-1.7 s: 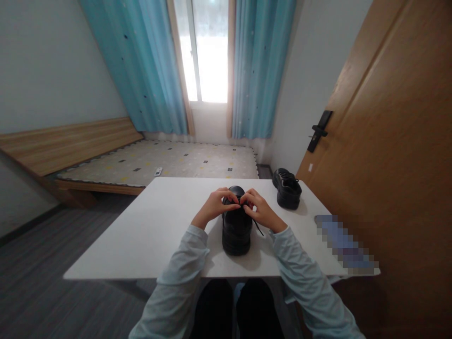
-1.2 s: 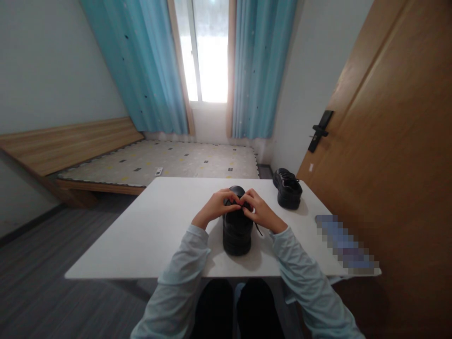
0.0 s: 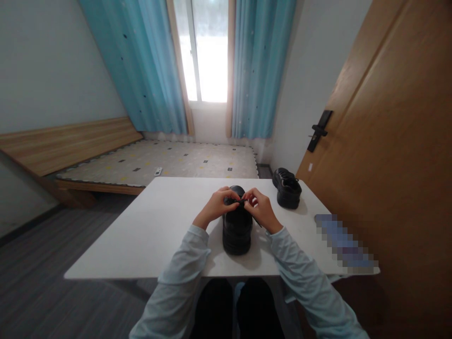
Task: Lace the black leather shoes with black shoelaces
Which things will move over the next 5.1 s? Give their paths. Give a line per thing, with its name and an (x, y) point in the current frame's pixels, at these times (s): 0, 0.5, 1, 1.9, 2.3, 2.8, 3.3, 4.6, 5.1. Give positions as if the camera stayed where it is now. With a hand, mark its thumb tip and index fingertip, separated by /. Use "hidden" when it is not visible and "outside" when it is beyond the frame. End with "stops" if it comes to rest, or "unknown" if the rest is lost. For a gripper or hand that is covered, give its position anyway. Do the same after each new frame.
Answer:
left hand: (237, 205)/(239, 202) (235, 203)/(234, 202) (212, 182)/(224, 191) (241, 201)/(243, 198) (240, 202)/(236, 202) (239, 203)/(234, 204) (237, 197)/(234, 200) (238, 203)/(233, 199) (235, 196)/(230, 195)
right hand: (246, 202)/(245, 200) (254, 196)/(259, 195) (270, 187)/(257, 198) (244, 202)/(247, 203) (245, 201)/(247, 202) (246, 199)/(248, 200) (246, 198)/(249, 198) (252, 194)/(252, 192) (251, 197)/(254, 190)

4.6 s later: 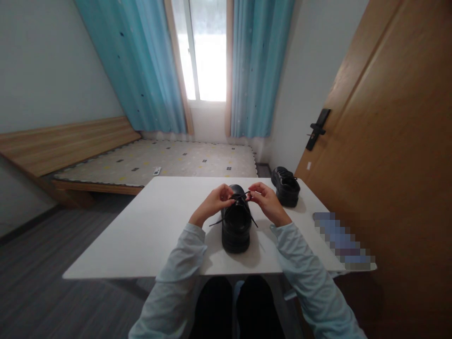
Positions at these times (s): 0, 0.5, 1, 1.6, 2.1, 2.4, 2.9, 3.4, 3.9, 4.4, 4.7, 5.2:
left hand: (237, 201)/(232, 197) (233, 195)/(228, 194) (230, 191)/(227, 189) (230, 189)/(229, 189) (228, 187)/(230, 191) (227, 185)/(229, 191) (234, 203)/(233, 196) (228, 191)/(224, 187) (204, 177)/(208, 185) (234, 197)/(229, 200) (233, 197)/(230, 200) (234, 198)/(231, 195)
right hand: (250, 192)/(250, 190) (249, 195)/(252, 188) (249, 192)/(251, 188) (250, 189)/(250, 189) (244, 201)/(250, 203) (246, 196)/(249, 198) (249, 197)/(254, 197) (243, 214)/(242, 204) (279, 204)/(265, 220) (243, 200)/(247, 200) (244, 199)/(246, 200) (246, 194)/(248, 196)

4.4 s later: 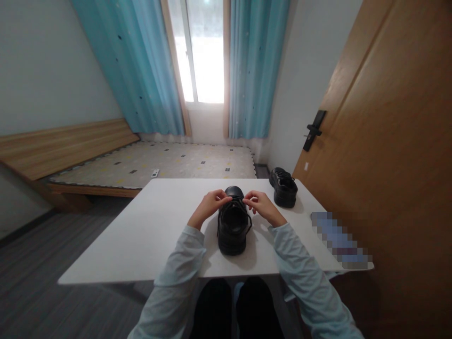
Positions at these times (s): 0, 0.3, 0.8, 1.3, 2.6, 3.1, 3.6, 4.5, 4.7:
left hand: (232, 199)/(227, 202) (231, 199)/(227, 202) (231, 199)/(229, 197) (231, 197)/(224, 196) (220, 200)/(222, 198) (220, 189)/(219, 190) (228, 198)/(225, 196) (224, 192)/(219, 193) (216, 187)/(213, 187)
right hand: (241, 201)/(244, 202) (241, 200)/(244, 202) (243, 196)/(246, 198) (250, 197)/(250, 190) (254, 190)/(254, 193) (264, 183)/(265, 190) (248, 193)/(252, 191) (240, 207)/(241, 198) (240, 206)/(242, 197)

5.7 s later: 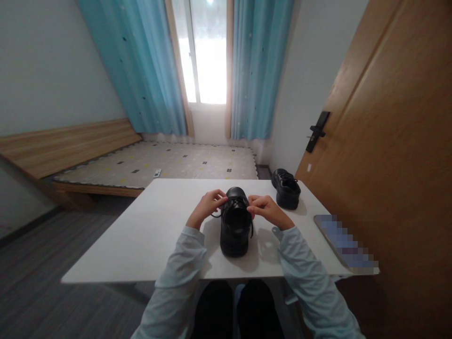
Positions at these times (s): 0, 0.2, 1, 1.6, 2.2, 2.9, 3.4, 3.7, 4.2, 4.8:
right hand: (247, 209)/(252, 219) (249, 195)/(256, 209) (244, 200)/(246, 201) (245, 197)/(248, 199) (246, 197)/(248, 196) (251, 199)/(250, 195) (252, 196)/(254, 192) (251, 194)/(255, 190) (253, 192)/(255, 188) (255, 194)/(251, 190)

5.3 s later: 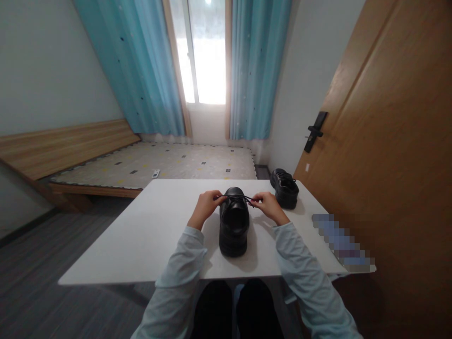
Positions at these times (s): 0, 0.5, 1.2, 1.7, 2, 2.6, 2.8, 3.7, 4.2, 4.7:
black shoelace: (237, 197) (240, 196) (240, 190) (230, 190) (230, 188) (240, 197) (240, 196) (228, 197) (227, 190) (228, 189)
left hand: (227, 197)/(224, 203) (228, 201)/(223, 206) (213, 188)/(211, 186) (209, 183)/(206, 182) (218, 189)/(221, 186) (223, 187)/(225, 206) (226, 189)/(226, 205) (227, 197)/(225, 198) (223, 189)/(220, 189) (224, 185)/(224, 186)
right hand: (249, 203)/(251, 205) (260, 194)/(266, 196) (272, 182)/(276, 182) (256, 205)/(251, 198) (248, 210)/(243, 208) (257, 190)/(259, 188) (255, 195)/(256, 192) (237, 214)/(229, 199) (244, 215)/(231, 192) (244, 214)/(235, 193)

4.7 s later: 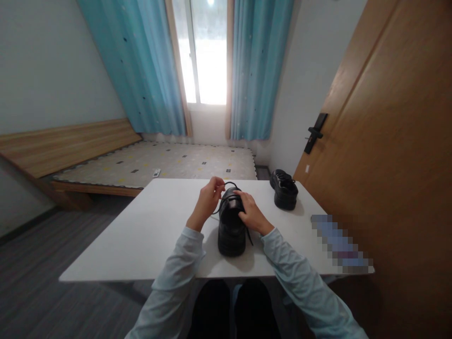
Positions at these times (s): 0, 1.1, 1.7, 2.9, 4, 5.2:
black shoelace: (226, 189) (211, 191) (197, 152) (246, 190) (143, 214) (137, 217)
left hand: (222, 186)/(223, 186) (195, 185)/(196, 189) (179, 118)/(185, 128) (243, 177)/(230, 164) (158, 205)/(143, 208) unknown
right hand: (242, 214)/(233, 193) (243, 215)/(237, 195) (243, 215)/(237, 193) (252, 179)/(242, 184) (236, 211)/(237, 205) (236, 209)/(234, 204)

